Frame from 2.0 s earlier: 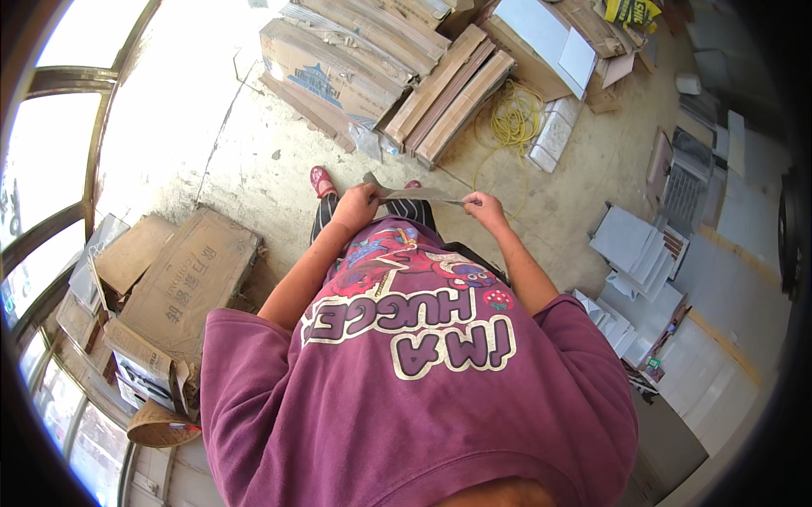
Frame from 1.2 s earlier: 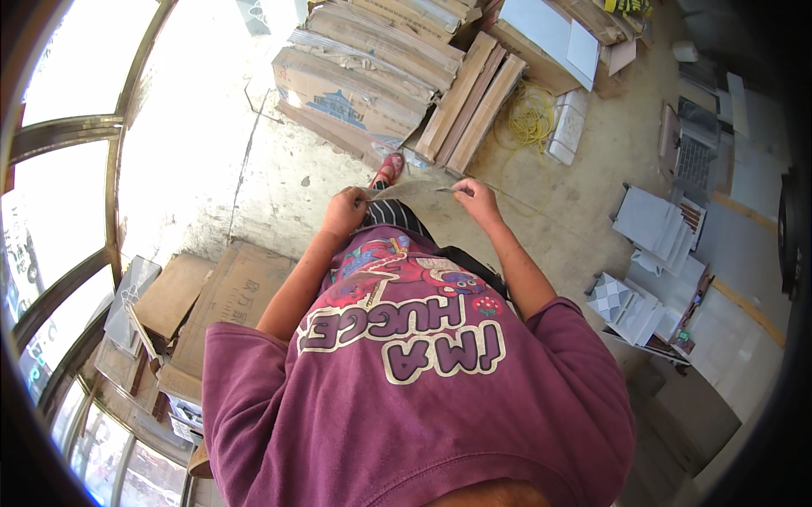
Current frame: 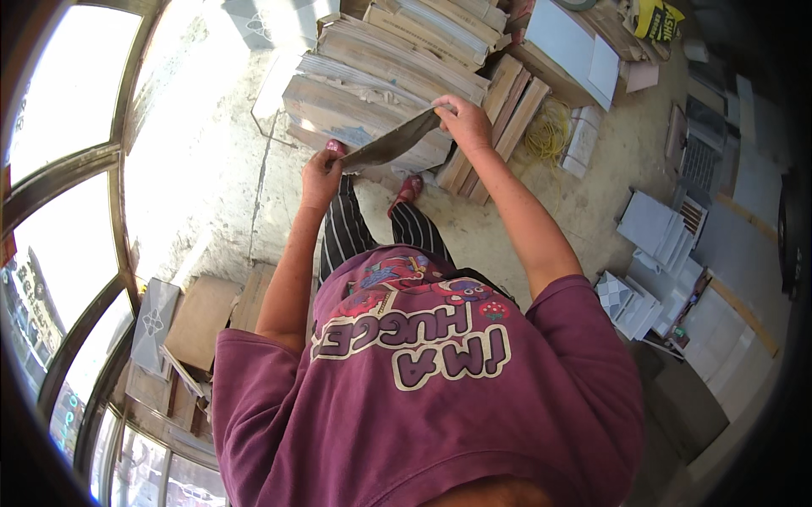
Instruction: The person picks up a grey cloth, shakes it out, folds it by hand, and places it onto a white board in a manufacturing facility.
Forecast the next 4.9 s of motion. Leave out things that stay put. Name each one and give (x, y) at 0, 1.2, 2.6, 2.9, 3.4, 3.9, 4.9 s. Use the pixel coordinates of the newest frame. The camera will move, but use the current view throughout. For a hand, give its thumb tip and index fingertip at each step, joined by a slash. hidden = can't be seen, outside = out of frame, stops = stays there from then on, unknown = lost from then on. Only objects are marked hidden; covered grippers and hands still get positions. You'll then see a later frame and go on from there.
grey cloth: (392, 143) (414, 121) (308, 52) (341, 69) (429, 112) (465, 112) (439, 73)
left hand: (337, 160)/(339, 155) (419, 162)/(418, 162) (276, 111)/(277, 109) (328, 119)/(329, 117) (426, 159)/(428, 156) (423, 109)/(424, 106) (383, 93)/(385, 94)
right hand: (440, 109)/(438, 106) (484, 137)/(481, 137) (339, 18)/(334, 18) (390, 46)/(385, 43) (488, 90)/(486, 86) (520, 94)/(518, 92) (475, 114)/(471, 112)

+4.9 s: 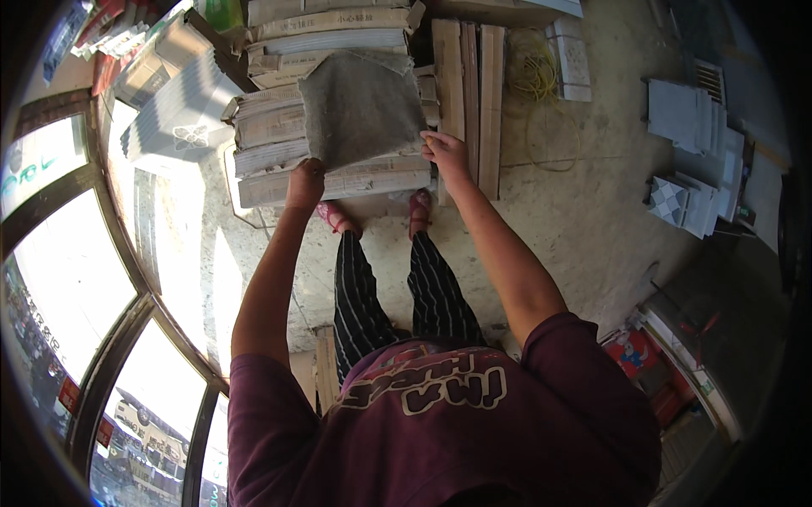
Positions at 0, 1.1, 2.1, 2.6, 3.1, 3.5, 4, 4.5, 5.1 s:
grey cloth: (362, 109) (275, 61) (413, 182) (416, 107) (392, 212) (359, 193) (324, 128) (335, 216) (251, 166)
left hand: (319, 167)/(322, 166) (224, 116)/(229, 113) (359, 201)/(361, 198) (369, 147)/(370, 145) (345, 256)/(346, 254) (284, 182)/(286, 179) (278, 177)/(281, 174) (284, 257)/(287, 255) (194, 182)/(195, 175)
right hand: (428, 134)/(423, 130) (333, 72)/(329, 67) (477, 167)/(470, 162) (488, 135)/(481, 129) (450, 234)/(444, 231) (429, 159)/(418, 152) (381, 159)/(375, 157) (386, 240)/(379, 237) (308, 174)/(299, 166)

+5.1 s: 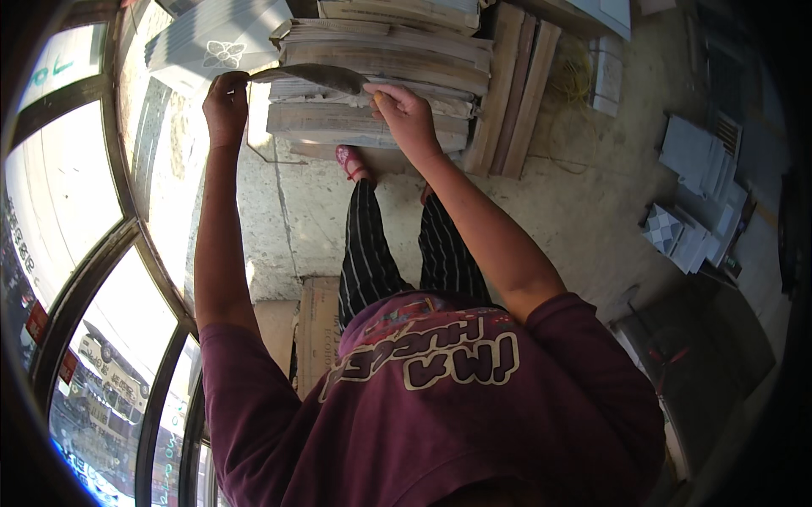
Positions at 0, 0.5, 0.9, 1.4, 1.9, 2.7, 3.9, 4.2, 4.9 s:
grey cloth: (315, 76) (315, 118) (347, 174) (423, 199) (477, 200) (498, 258) (564, 241) (581, 212) (614, 85)
left hand: (241, 81)/(244, 74) (262, 163)/(265, 162) (295, 220)/(300, 219) (364, 215)/(363, 214) (413, 227)/(417, 226) (448, 264)/(450, 260) (521, 244)/(525, 242) (540, 206)/(542, 203) (572, 44)/(564, 38)
right hand: (377, 97)/(368, 89) (354, 158)/(348, 157) (398, 200)/(390, 200) (473, 207)/(469, 202) (514, 216)/(514, 209) (534, 269)/(535, 266) (594, 247)/(595, 244) (611, 221)/(613, 218) (643, 94)/(644, 90)

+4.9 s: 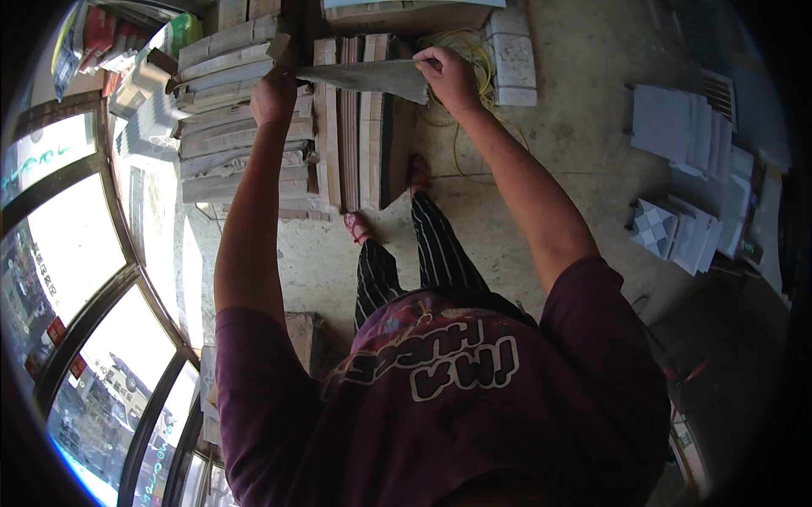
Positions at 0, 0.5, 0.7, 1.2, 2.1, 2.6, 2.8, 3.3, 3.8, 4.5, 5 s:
grey cloth: (368, 77) (343, 76) (348, 150) (369, 243) (401, 286) (500, 312) (518, 325) (563, 338) (584, 347) (621, 359) (639, 352)
left hand: (290, 71)/(290, 68) (296, 121)/(295, 120) (312, 201)/(313, 201) (322, 265)/(325, 263) (352, 292)/(352, 290) (474, 305)/(474, 303) (504, 310)/(506, 308) (553, 331)/(557, 321) (593, 333)/(589, 324) (616, 367)/(617, 358) (638, 352)/(636, 348)
right hand: (417, 63)/(420, 58) (389, 100)/(383, 96) (390, 176)/(385, 174) (403, 237)/(400, 234) (443, 288)/(440, 282) (514, 330)/(517, 323) (527, 343)/(530, 338) (567, 353)/(566, 351) (586, 359)/(583, 357) (618, 362)/(615, 359) (636, 357)/(635, 353)

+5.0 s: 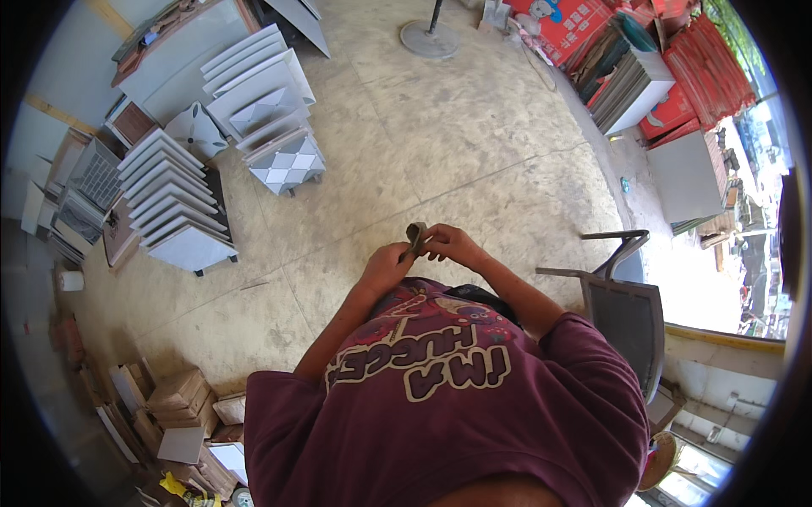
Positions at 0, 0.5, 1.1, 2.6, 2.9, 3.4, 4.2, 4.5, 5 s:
grey cloth: (415, 238) (410, 189) (397, 89) (336, 7) outside outside outside outside outside
left hand: (413, 255)/(410, 255) (396, 189)/(397, 184) (389, 93)/(384, 97) outside/(334, 0) outside outside outside outside outside
right hand: (426, 246)/(423, 237) (416, 192)/(410, 175) (405, 89)/(404, 86) (340, 5)/(341, 7) outside outside outside outside outside

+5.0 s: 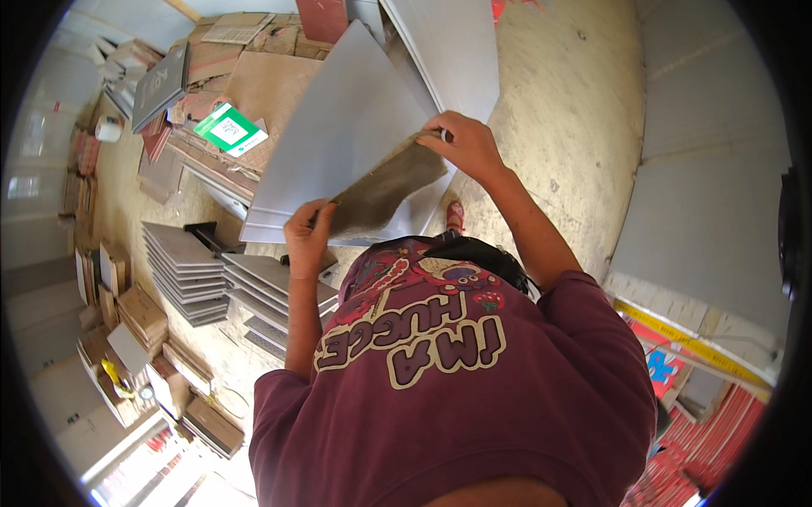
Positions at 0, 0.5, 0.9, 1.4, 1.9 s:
grey cloth: (384, 190) (322, 135) (330, 129) stops
left hand: (329, 208)/(327, 205) (249, 141)/(229, 133) (297, 133)/(283, 134) (290, 136)/(275, 142) (290, 132)/(273, 139)
right hand: (426, 139)/(430, 132) (309, 51)/(307, 41) (472, 123)/(474, 123) (547, 215)/(550, 219) (551, 216)/(554, 223)

